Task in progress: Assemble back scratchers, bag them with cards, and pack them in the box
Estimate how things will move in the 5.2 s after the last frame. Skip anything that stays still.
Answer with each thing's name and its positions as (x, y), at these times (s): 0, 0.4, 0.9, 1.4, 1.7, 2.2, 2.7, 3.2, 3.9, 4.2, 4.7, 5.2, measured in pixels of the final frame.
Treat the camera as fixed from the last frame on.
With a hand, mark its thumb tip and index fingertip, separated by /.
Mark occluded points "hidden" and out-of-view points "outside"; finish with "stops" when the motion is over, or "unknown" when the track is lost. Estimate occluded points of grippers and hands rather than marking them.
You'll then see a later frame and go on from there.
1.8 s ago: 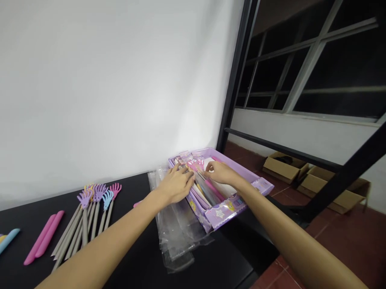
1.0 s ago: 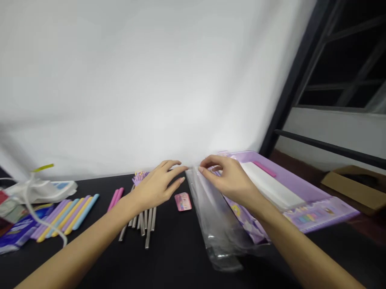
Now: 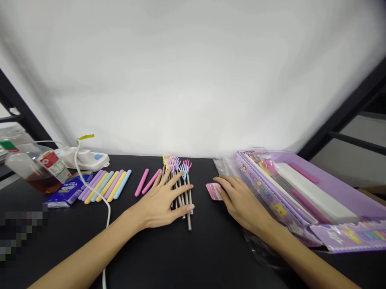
telescopic metal rod with pink claw: (189, 185) (189, 185) (193, 185) (242, 163) (243, 171) (241, 176) (219, 165) (214, 175) (236, 160) (252, 158) (270, 159) (267, 160)
pink handle grip: (151, 181) (158, 175) (154, 168) (186, 177) (188, 178) (188, 185) (176, 177) (178, 187) (198, 169) (185, 171) (160, 176) (145, 169)
left hand: (191, 208)/(193, 187) (160, 172)/(158, 173) (154, 170)/(152, 174) (178, 183)/(192, 170) (178, 184)/(193, 173) (185, 187)/(196, 182) (185, 179)/(187, 174) (196, 187)/(199, 193) (212, 169)/(212, 168) (188, 167)/(187, 165) (223, 168)/(220, 164) (209, 167)/(209, 159)
right hand: (220, 188)/(213, 180) (216, 180)/(213, 181) (195, 193)/(193, 184) (225, 156)/(227, 163) (235, 151)/(230, 170) (229, 158)/(228, 177) (223, 162)/(226, 165) (215, 175)/(215, 174) (246, 147)/(240, 155) (306, 133)/(304, 148) (275, 140)/(261, 157) (277, 140)/(264, 157)

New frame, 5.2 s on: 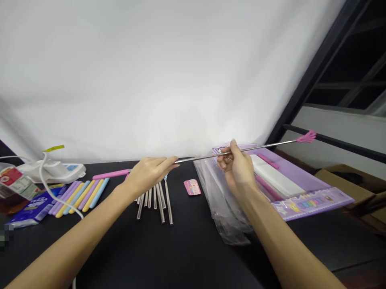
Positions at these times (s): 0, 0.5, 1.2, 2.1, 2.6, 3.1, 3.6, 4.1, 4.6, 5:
telescopic metal rod with pink claw: (224, 153) (190, 156) (184, 159) (198, 156) (198, 155) (209, 148) (224, 151) (228, 151) (221, 155) (222, 153)
pink handle grip: (112, 174) (76, 168) (70, 184) (125, 170) (122, 169) (120, 167) (118, 166) (121, 164) (140, 169) (171, 162)
left hand: (178, 166)/(179, 158) (171, 156)/(173, 160) (177, 161)/(178, 158) (174, 161)/(170, 159) (182, 160)/(176, 161) (170, 160)/(168, 158) (176, 161)/(171, 158) (173, 158)/(168, 160) (184, 165)/(179, 162) (177, 163)/(172, 161)
right hand: (229, 136)/(223, 151) (247, 133)/(227, 147) (228, 138)/(220, 148) (227, 139)/(227, 149) (207, 148)/(211, 157) (231, 138)/(234, 146) (241, 133)/(231, 148) (229, 138)/(219, 151) (211, 147)/(214, 155) (215, 144)/(216, 151)

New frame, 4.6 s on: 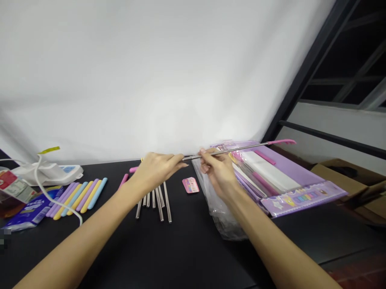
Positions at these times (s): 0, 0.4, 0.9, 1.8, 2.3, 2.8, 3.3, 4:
telescopic metal rod with pink claw: (218, 153) (219, 150) (199, 152) (222, 147) (215, 147) (208, 150) (187, 154) (189, 147)
pink handle grip: (138, 169) (169, 161) (169, 159) (168, 156) (125, 157) (122, 164) (87, 176) (89, 155)
left hand: (182, 163)/(176, 160) (174, 161)/(170, 159) (181, 162)/(178, 160) (177, 159)/(175, 157) (168, 154)/(164, 154) (186, 157)/(179, 157) (183, 157)/(181, 152) (187, 148)/(189, 150)
right hand: (207, 144)/(212, 152) (212, 142)/(213, 149) (205, 144)/(209, 153) (219, 137)/(220, 147) (242, 128)/(230, 143) (225, 133)/(215, 148) (253, 128)/(232, 143) (265, 127)/(245, 142)

